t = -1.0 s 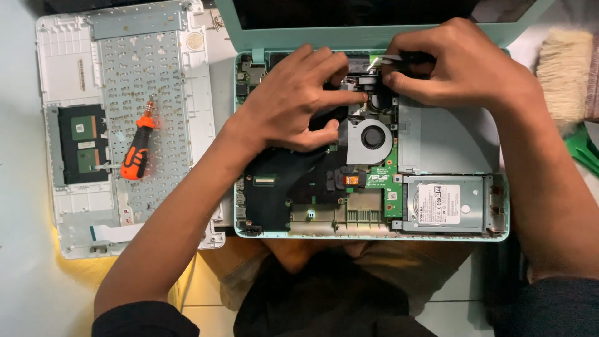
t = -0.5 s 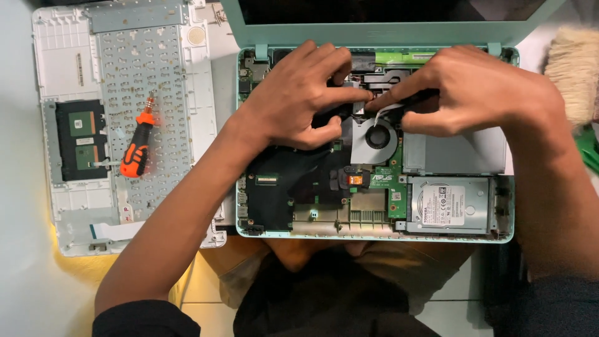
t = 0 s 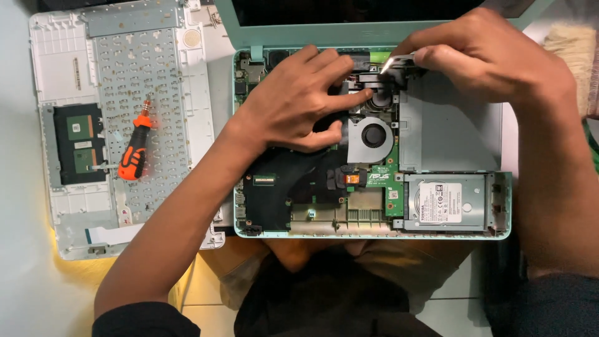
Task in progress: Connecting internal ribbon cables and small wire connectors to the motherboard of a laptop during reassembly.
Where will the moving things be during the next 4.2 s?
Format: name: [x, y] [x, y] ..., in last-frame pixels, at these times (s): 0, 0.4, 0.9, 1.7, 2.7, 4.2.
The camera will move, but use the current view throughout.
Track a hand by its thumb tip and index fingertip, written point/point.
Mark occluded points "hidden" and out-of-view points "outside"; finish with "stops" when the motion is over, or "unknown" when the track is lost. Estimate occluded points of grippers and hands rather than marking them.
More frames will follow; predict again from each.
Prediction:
black curved-tip tweezers: [408, 59] [404, 62] [401, 99] [434, 36] [433, 85] [446, 61]
left hand: [339, 120]/[366, 91] [348, 125]/[362, 89] [342, 108]/[350, 80] [342, 122]/[363, 102] [286, 176]/[287, 135] [253, 207]/[262, 173]
right hand: [423, 59]/[401, 62] [411, 66]/[405, 67] [405, 118]/[373, 109] [427, 59]/[412, 43] [451, 85]/[433, 83] [466, 68]/[453, 65]

